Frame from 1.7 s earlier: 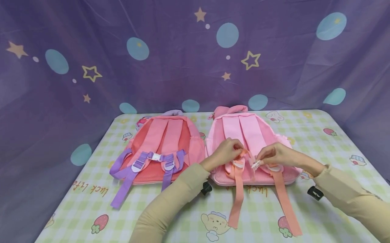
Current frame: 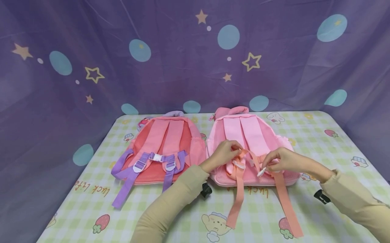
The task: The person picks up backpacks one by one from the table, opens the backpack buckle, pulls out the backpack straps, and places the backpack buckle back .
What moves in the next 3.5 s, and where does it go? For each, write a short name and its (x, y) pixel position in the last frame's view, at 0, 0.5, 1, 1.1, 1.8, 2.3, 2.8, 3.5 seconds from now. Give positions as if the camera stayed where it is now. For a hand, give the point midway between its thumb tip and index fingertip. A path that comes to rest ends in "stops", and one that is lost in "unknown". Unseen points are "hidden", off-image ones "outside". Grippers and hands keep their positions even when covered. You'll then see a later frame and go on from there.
left hand: (238, 150) (238, 151) (234, 153) (233, 154) (227, 168) (224, 173) (222, 175) (226, 177)
right hand: (260, 170) (262, 171) (266, 165) (269, 163) (273, 161) (274, 166) (272, 172) (278, 173)

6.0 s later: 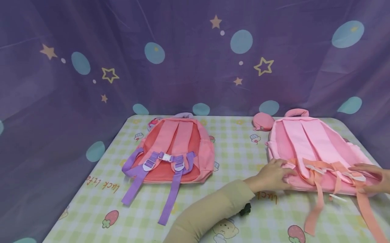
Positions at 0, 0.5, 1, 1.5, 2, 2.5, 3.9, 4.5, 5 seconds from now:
left hand: (292, 182) (294, 182) (280, 174) (257, 168) (235, 162) (209, 157) (150, 163) (141, 170) (140, 171)

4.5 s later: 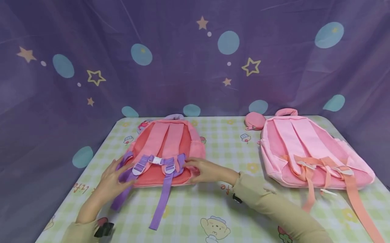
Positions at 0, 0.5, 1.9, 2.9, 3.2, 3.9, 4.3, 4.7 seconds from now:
coral backpack with purple straps: (164, 152) (164, 152) (180, 153) (195, 152) (201, 152) (211, 152) stops
left hand: (131, 174) (130, 176) (149, 176) (167, 176) (173, 176) (183, 177) (186, 178) (181, 172)
right hand: (181, 174) (182, 177) (201, 179) (219, 179) (226, 179) (237, 181) (241, 181) (239, 173)

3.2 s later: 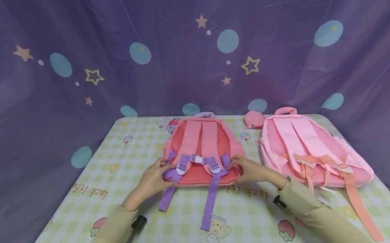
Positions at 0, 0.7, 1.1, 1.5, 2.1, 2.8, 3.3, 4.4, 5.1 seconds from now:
coral backpack with purple straps: (201, 151) (211, 151) stops
left hand: (173, 176) (183, 176) (186, 177) (181, 172) (195, 161) (202, 158) (204, 159) (203, 155) (204, 151)
right hand: (226, 178) (238, 180) (241, 180) (239, 171) (223, 164) (213, 159) (210, 162) (208, 158) (209, 154)

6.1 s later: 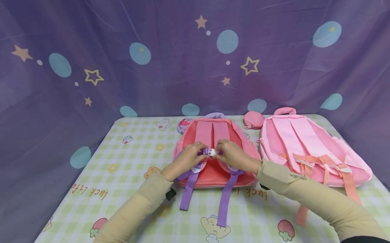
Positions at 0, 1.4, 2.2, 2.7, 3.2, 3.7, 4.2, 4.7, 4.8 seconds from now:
left hand: (204, 153) (195, 145) (196, 146) (197, 148) stops
right hand: (210, 155) (211, 160) (210, 148) (207, 149) (207, 149) (206, 149) (206, 148) (211, 148) (211, 148)

